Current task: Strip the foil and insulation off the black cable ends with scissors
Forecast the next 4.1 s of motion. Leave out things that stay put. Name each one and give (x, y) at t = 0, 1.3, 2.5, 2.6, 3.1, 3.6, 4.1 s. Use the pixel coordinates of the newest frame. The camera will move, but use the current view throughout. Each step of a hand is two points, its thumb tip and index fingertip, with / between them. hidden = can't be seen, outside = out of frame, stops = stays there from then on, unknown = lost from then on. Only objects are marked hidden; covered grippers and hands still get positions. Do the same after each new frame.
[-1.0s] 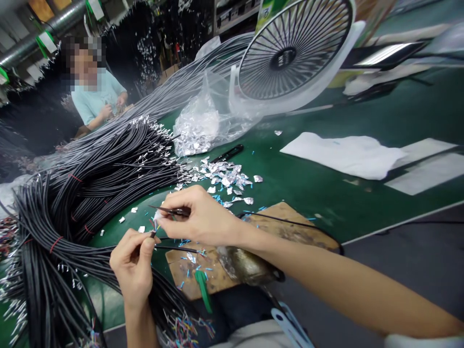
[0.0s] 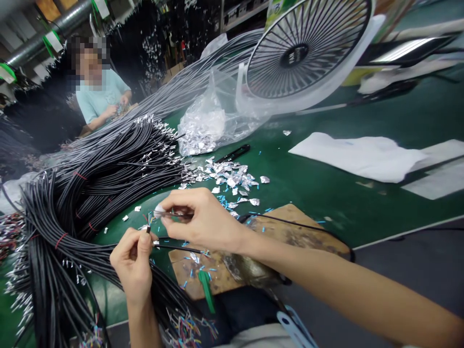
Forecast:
small black scissors: (178, 213) (190, 185) (175, 223) (175, 224) (174, 209) (177, 223) (170, 218)
black cable: (139, 242) (138, 255) (154, 253) (154, 253) (154, 253) hidden hidden
black cable: hidden hidden hidden (147, 321) (117, 257) (140, 241) (131, 242)
left hand: (145, 234)/(154, 246) (153, 253)/(151, 244) (159, 310)/(162, 309) (163, 309)/(173, 311) (128, 252)/(131, 248) (150, 228)/(154, 220) (142, 231)/(142, 224)
right hand: (165, 220)/(156, 221) (177, 195)/(165, 195) (179, 228)/(167, 235) (179, 230)/(170, 238) (159, 213)/(156, 222) (156, 226)/(173, 239) (151, 224)/(143, 218)

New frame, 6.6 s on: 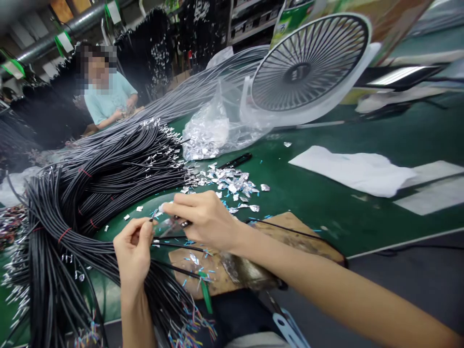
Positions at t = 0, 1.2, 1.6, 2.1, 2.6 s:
small black scissors: (176, 222) (181, 213) (181, 214) (175, 224) (181, 207)
left hand: (150, 219)/(152, 225) (158, 229)/(161, 226) (156, 228)/(160, 226) (162, 228)/(168, 227) (153, 229)/(157, 233)
right hand: (176, 211)/(163, 216) (167, 218)/(165, 225) (168, 218)/(168, 227) (163, 224)/(166, 227) (166, 217)/(175, 227)

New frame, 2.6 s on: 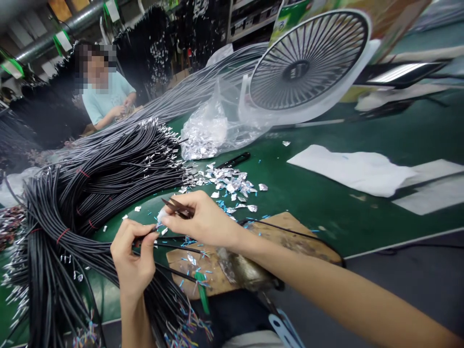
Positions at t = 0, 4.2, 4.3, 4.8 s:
small black scissors: (178, 208) hidden (188, 207) (174, 225)
black cable: (141, 241) (143, 238) (134, 242) (130, 249)
left hand: (151, 230)/(155, 234) (159, 225)/(158, 227) (153, 225)/(152, 227) (140, 234)/(143, 231)

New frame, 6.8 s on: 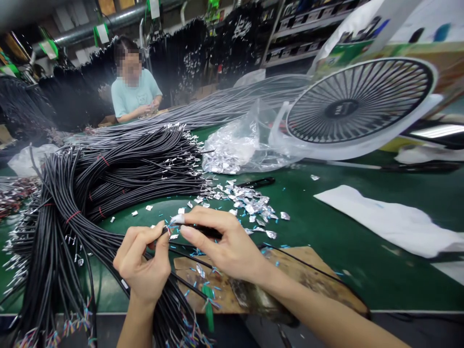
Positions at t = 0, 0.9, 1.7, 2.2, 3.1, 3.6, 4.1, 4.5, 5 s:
small black scissors: (205, 231) (207, 229) (202, 225) (192, 228) (185, 236) (203, 216) (198, 230) (195, 226) (211, 218)
black cable: (152, 246) (150, 240) (157, 240) (157, 237) (155, 238) (150, 237) (156, 240) (152, 234) (156, 243)
left hand: (162, 232)/(167, 229) (158, 229)/(166, 228) (173, 229)/(176, 230) (174, 230)/(176, 232) (173, 228)/(174, 233) (166, 224)/(168, 225) (168, 228)/(173, 229) (171, 226)/(172, 231) (167, 229)/(166, 232)
right hand: (182, 225)/(169, 231) (185, 222)/(172, 223) (180, 221)/(188, 234) (184, 221)/(192, 235) (186, 219)/(183, 229) (191, 211)/(187, 216) (185, 225)/(181, 224) (188, 221)/(179, 228) (187, 213)/(194, 233)

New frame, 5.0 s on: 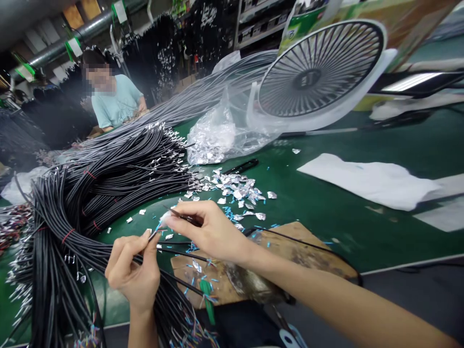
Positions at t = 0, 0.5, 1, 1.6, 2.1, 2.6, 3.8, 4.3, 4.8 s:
small black scissors: (187, 217) (192, 221) (190, 214) (191, 228) (188, 228) (183, 235) (182, 222) (186, 231) (187, 228)
black cable: (142, 251) (147, 256) (154, 251) (143, 249) (145, 248) (144, 246) (137, 250) (139, 258) (140, 252)
left hand: (152, 236)/(151, 239) (150, 244)/(155, 241) (162, 238)/(168, 235) (153, 236)/(160, 238) (156, 235)/(163, 238) (155, 233)/(159, 234) (148, 235)/(147, 240) (146, 237)/(150, 255) (150, 237)/(153, 246)
right hand: (164, 217)/(174, 235) (170, 221)/(170, 228) (178, 225)/(186, 233) (166, 235)/(156, 225) (169, 230)/(158, 217) (166, 233)/(158, 223) (161, 222)/(155, 213) (162, 228)/(159, 243) (163, 225)/(155, 232)

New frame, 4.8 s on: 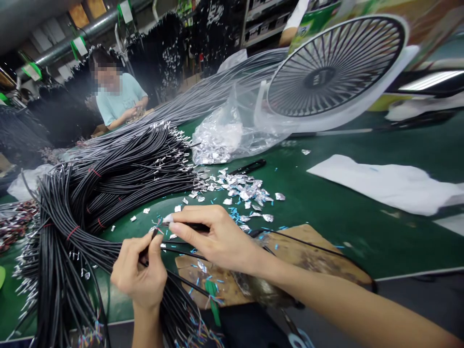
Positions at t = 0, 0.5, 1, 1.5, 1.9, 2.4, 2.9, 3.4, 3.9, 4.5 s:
small black scissors: (194, 227) (194, 227) (191, 222) (186, 228) (177, 217) (167, 219) (190, 194) (177, 208) (174, 224) (187, 219)
black cable: (146, 250) (146, 245) (150, 246) (156, 244) (155, 242) (149, 245) (144, 252) (149, 246) (149, 245) (145, 248)
left hand: (156, 235)/(158, 245) (147, 228)/(158, 253) (161, 231)/(166, 232) (160, 231)/(166, 236) (167, 231)/(170, 238) (161, 232)/(162, 240) (158, 232)/(160, 239) (160, 231)/(164, 238) (162, 231)/(164, 237) (158, 233)/(159, 239)
right hand: (169, 224)/(161, 231) (170, 222)/(166, 228) (168, 222)/(176, 230) (165, 226)/(174, 232) (151, 237)/(174, 231) (159, 223)/(165, 226) (170, 196)/(179, 205) (154, 220)/(174, 226) (171, 218)/(173, 230) (169, 219)/(167, 228)

